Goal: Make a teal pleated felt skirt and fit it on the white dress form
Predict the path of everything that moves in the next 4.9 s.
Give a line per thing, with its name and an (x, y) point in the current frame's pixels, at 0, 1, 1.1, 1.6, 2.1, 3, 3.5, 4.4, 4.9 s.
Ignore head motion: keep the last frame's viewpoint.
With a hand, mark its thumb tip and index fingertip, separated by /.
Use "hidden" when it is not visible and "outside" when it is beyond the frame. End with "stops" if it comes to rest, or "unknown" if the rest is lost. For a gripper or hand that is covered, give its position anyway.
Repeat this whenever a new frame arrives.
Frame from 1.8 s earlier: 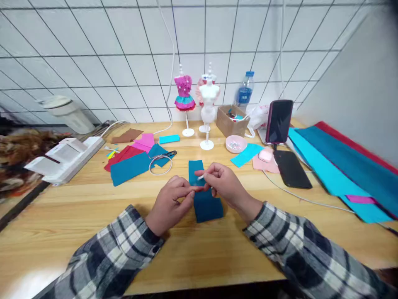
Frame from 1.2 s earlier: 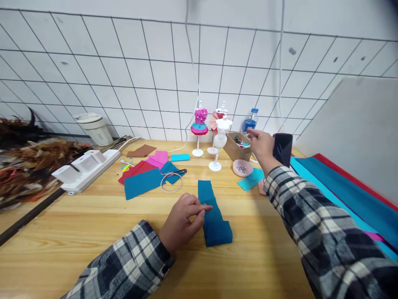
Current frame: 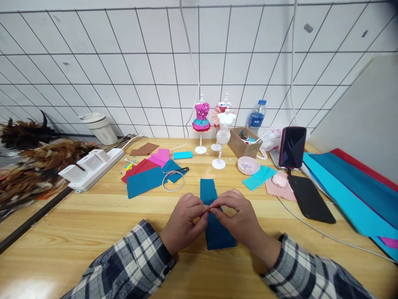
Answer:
long dark teal felt strip: (215, 223) (215, 223) (215, 223) (211, 192) (212, 190) (212, 234) stops
left hand: (206, 210)/(212, 215) (243, 229)/(235, 219) (242, 230)/(234, 219) (246, 228)/(242, 215) (240, 220)/(237, 214) (207, 197)/(205, 189) (204, 192)/(203, 192) (205, 199)/(205, 199) (205, 196)/(206, 195)
right hand: (211, 208)/(210, 210) (247, 198)/(244, 201) (248, 198)/(245, 202) (250, 204)/(249, 209) (257, 195)/(252, 197) (215, 188)/(214, 185) (213, 192)/(211, 185) (217, 194)/(212, 194) (213, 192)/(214, 192)

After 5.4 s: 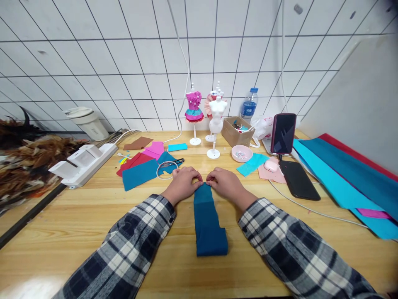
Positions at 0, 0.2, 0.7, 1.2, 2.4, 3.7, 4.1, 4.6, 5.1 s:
long dark teal felt strip: (208, 220) (206, 221) (207, 219) (211, 165) (213, 169) (214, 173) (214, 173) (214, 170) (231, 226)
left hand: (202, 182)/(200, 182) (201, 183)/(200, 183) (203, 178)/(201, 176) (188, 168)/(189, 164) (207, 190)/(207, 194) (207, 193)/(200, 182) (206, 193)/(201, 176) (209, 191)/(211, 194) (191, 173)/(205, 209)
right hand: (207, 182)/(208, 182) (208, 183)/(209, 184) (209, 178)/(209, 179) (211, 179)/(210, 179) (216, 192)/(213, 189) (221, 194)/(222, 186) (217, 195)/(216, 197) (215, 195)/(213, 188) (247, 179)/(238, 178)

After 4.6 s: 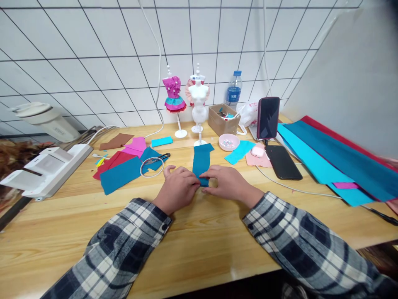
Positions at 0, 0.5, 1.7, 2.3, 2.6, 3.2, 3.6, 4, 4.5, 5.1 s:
long dark teal felt strip: (201, 163) (212, 224) (207, 214) stops
left hand: (197, 185)/(199, 187) (173, 168)/(193, 204) (189, 175)/(189, 176) (187, 176)/(190, 180) (187, 178)/(189, 182) (192, 176)/(193, 179) (192, 177)/(192, 179) stops
right hand: (204, 188)/(202, 181) (226, 171)/(219, 169) (199, 173)/(197, 174) (199, 175)/(201, 177) (202, 177)/(202, 179) (200, 174)/(198, 175) (203, 187)/(197, 188) (201, 173)/(198, 173) (196, 173)/(196, 175) (230, 160)/(230, 159)

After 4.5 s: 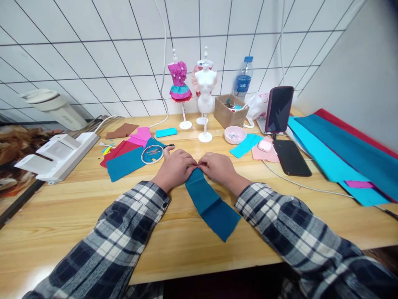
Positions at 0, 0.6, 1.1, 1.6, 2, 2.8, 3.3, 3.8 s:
right hand: (199, 165)/(200, 167) (235, 153)/(235, 152) (233, 162)/(231, 163) (219, 161)/(218, 162) (200, 164)/(199, 165) stops

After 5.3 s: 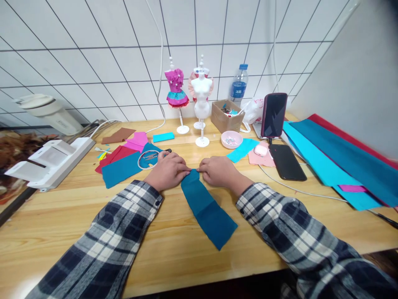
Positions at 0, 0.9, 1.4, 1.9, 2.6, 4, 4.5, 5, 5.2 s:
long dark teal felt strip: (207, 209) (208, 210) (207, 209) (210, 198) (190, 160) stops
left hand: (189, 172)/(189, 172) (189, 174)/(187, 175) (189, 173)/(187, 173) (201, 188)/(201, 186) (199, 188)/(194, 176) (195, 182)/(193, 185) (194, 181)/(189, 183) (193, 181)/(187, 175) (193, 180)/(187, 174)
right hand: (204, 171)/(199, 170) (197, 171)/(198, 171) (195, 172)/(194, 164) (208, 153)/(206, 153) (203, 178)/(203, 179) stops

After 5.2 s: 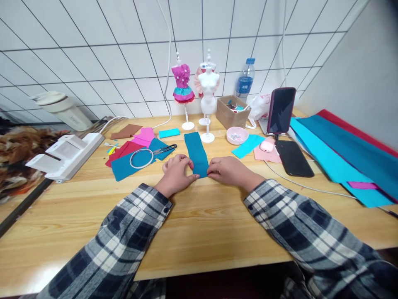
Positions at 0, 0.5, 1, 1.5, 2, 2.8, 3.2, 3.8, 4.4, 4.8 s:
long dark teal felt strip: (197, 154) (197, 153) (197, 153) (213, 198) (208, 207) (210, 219) stops
left hand: (199, 175)/(193, 169) (204, 178)/(204, 171) (202, 174)/(201, 176) (180, 153)/(194, 171) (202, 174)/(198, 172) (195, 171)/(196, 173) (194, 172)/(198, 176) (191, 176)/(197, 181) (202, 173)/(198, 174) (200, 173)/(197, 174)
right hand: (209, 175)/(208, 176) (210, 172)/(208, 174) (206, 176)/(203, 167) (234, 172)/(225, 175) (205, 169)/(204, 171) (206, 170)/(205, 171) (208, 171)/(205, 172) (205, 170)/(206, 171) (206, 172)/(206, 171) (205, 173)/(202, 166)

